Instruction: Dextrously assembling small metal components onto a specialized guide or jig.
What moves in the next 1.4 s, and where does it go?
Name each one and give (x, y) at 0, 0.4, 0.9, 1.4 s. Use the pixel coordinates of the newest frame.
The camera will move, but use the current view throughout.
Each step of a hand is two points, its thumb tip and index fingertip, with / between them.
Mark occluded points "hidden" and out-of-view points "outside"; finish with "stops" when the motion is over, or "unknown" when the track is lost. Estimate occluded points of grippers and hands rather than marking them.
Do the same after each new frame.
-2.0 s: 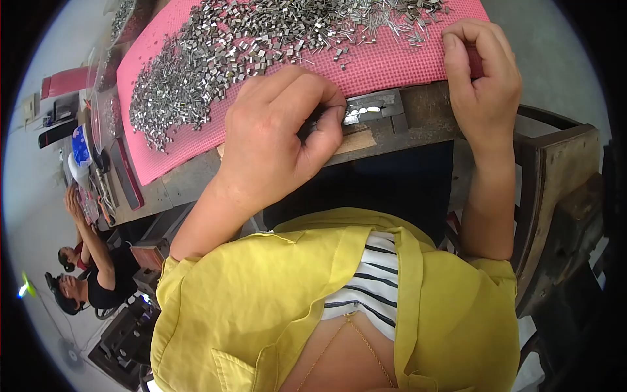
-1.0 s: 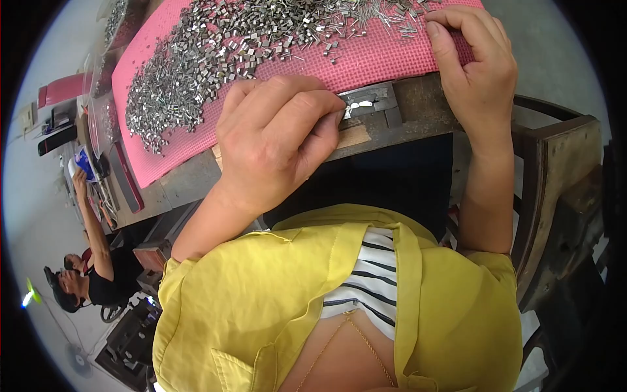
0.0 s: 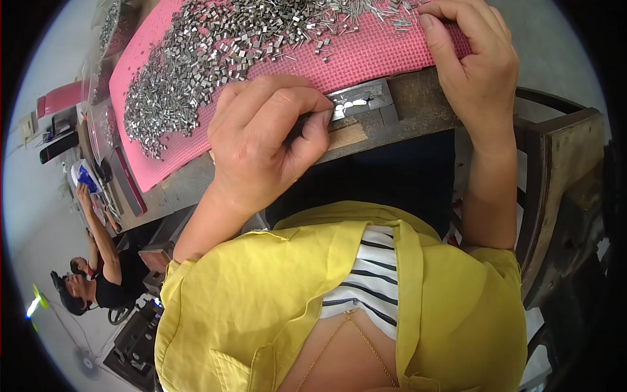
long dark metal jig: (348, 103) (348, 103) (319, 111) (433, 194)
strip of silver metal links: (350, 106) (350, 106) (336, 109) (443, 205)
left hand: (310, 109)/(314, 104) (314, 117)/(327, 107) (315, 128)/(310, 85) (399, 199)/(435, 179)
right hand: (433, 21)/(436, 19) (435, 21)/(437, 19) (432, 20)/(435, 13) (469, 194)/(443, 163)

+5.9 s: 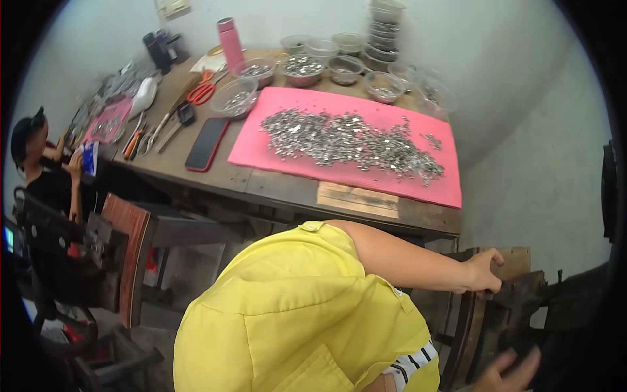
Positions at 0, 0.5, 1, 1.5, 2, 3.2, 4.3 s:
long dark metal jig: hidden (482, 253) (417, 191) (374, 185) (351, 185) (360, 179) (360, 179)
strip of silver metal links: hidden hidden hidden (376, 191) (367, 191) (432, 111) hidden
left hand: (496, 292)/(500, 265) (449, 274)/(478, 229) (393, 198)/(409, 182) (345, 195)/(349, 179) (266, 168)/(259, 152) (365, 213)/(377, 185) (328, 137)/(328, 21)
right hand: (505, 338)/(527, 332) (484, 254)/(496, 242) (459, 201)/(446, 187) (429, 206)/(422, 208) (411, 202)/(418, 208) (429, 118)/(437, 110) (436, 140)/(455, 131)

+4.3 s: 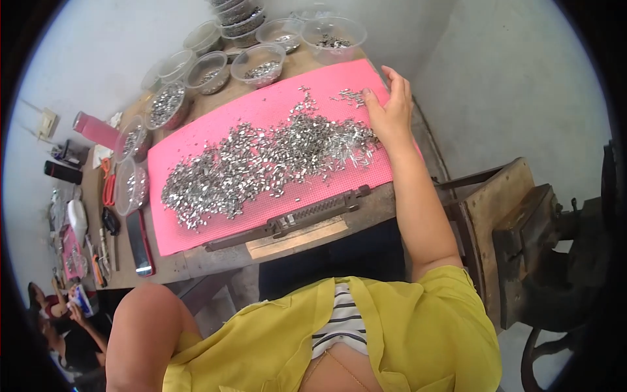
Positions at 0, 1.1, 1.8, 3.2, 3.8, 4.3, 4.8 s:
right hand: (365, 92)/(384, 68) (351, 81)/(354, 68) (370, 76)/(371, 70) (377, 96)/(375, 90) (354, 100)/(351, 97) (350, 102)/(347, 101) (350, 97)/(347, 96)

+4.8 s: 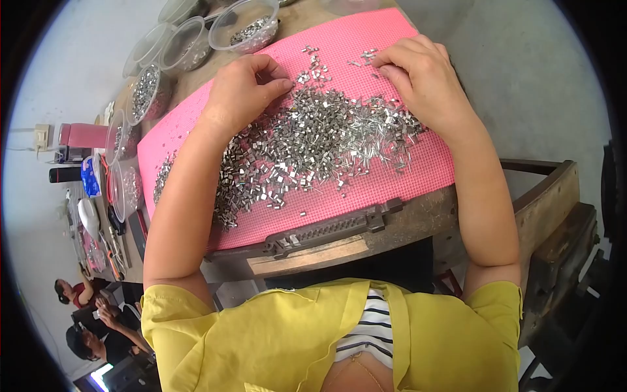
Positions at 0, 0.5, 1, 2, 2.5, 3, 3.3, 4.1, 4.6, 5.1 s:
left hand: (283, 86)/(276, 82) (280, 81)/(276, 79) (284, 85)/(279, 82) (341, 221)/(345, 217) (337, 223)/(347, 217) (286, 78)/(278, 71) (301, 70)/(290, 67) (283, 76)/(281, 70) (285, 81)/(283, 75) (297, 79)/(294, 78)
right hand: (383, 66)/(380, 64) (379, 69)/(372, 65) (384, 73)/(375, 70) (371, 213)/(368, 211) (373, 221)/(364, 210) (350, 102)/(352, 94) (340, 60)/(343, 59) (333, 57)/(340, 54) (344, 47)/(348, 44) (347, 37)/(356, 37)

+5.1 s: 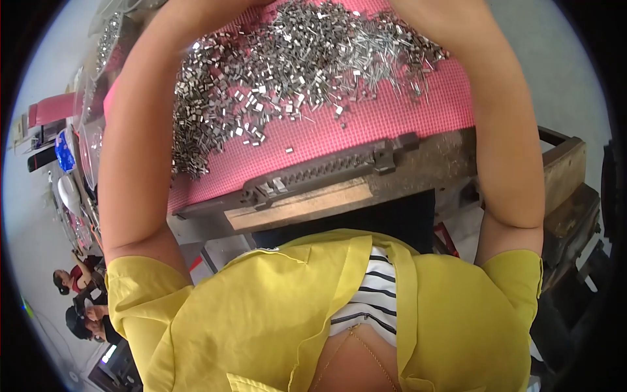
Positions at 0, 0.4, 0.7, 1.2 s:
left hand: outside (296, 93)/(291, 81) (321, 170)/(323, 166) (337, 167)/(339, 160)
right hand: outside (378, 154)/(375, 145) (369, 166)/(361, 152) (365, 165)/(363, 150)

